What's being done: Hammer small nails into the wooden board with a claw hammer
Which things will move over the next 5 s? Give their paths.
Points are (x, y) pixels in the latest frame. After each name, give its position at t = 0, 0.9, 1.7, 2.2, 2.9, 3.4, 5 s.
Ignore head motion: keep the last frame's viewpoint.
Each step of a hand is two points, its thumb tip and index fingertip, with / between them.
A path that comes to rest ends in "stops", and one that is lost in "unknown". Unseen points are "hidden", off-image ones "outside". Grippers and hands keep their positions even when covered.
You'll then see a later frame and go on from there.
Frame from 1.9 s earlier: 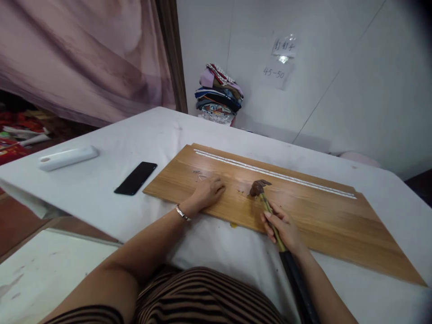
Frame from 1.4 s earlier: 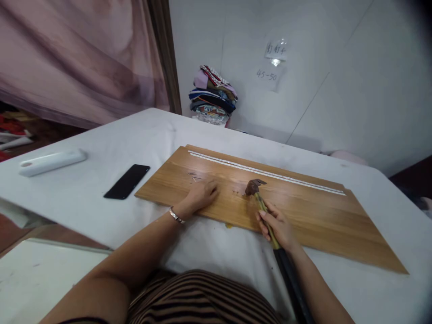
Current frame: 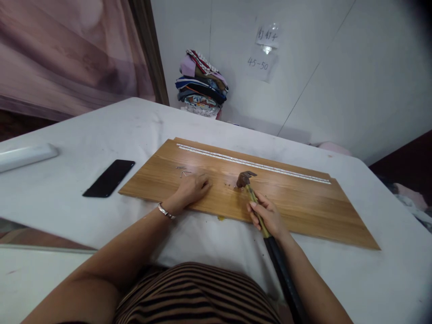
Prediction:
right hand: (250, 202)/(246, 186) (249, 202)/(246, 186) (249, 202)/(245, 187) (249, 202)/(245, 186) (248, 202)/(244, 187) (249, 202)/(244, 186) (250, 202)/(245, 197)

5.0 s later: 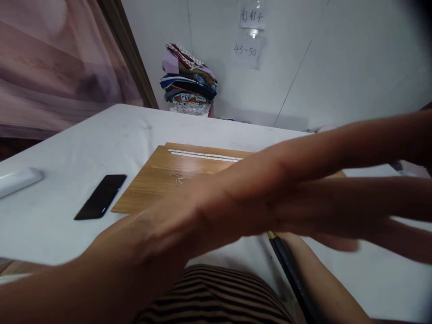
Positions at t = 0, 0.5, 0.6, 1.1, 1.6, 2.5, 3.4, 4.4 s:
claw hammer with yellow and black handle: (273, 238) (273, 235) (273, 234) (272, 230) (271, 234) (269, 235) (262, 238) (224, 197)

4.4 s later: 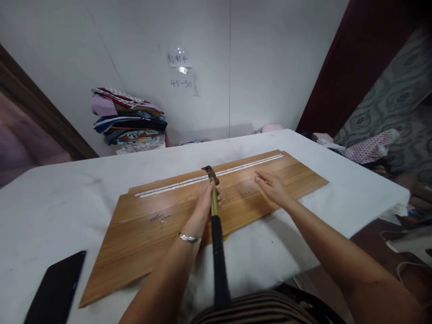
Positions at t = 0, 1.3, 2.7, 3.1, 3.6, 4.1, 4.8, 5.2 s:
claw hammer with yellow and black handle: (215, 214) (204, 239) (202, 238) stops
left hand: (217, 178)/(218, 192) (221, 200)/(220, 213) stops
right hand: (255, 179)/(251, 175) (265, 176)/(267, 177) stops

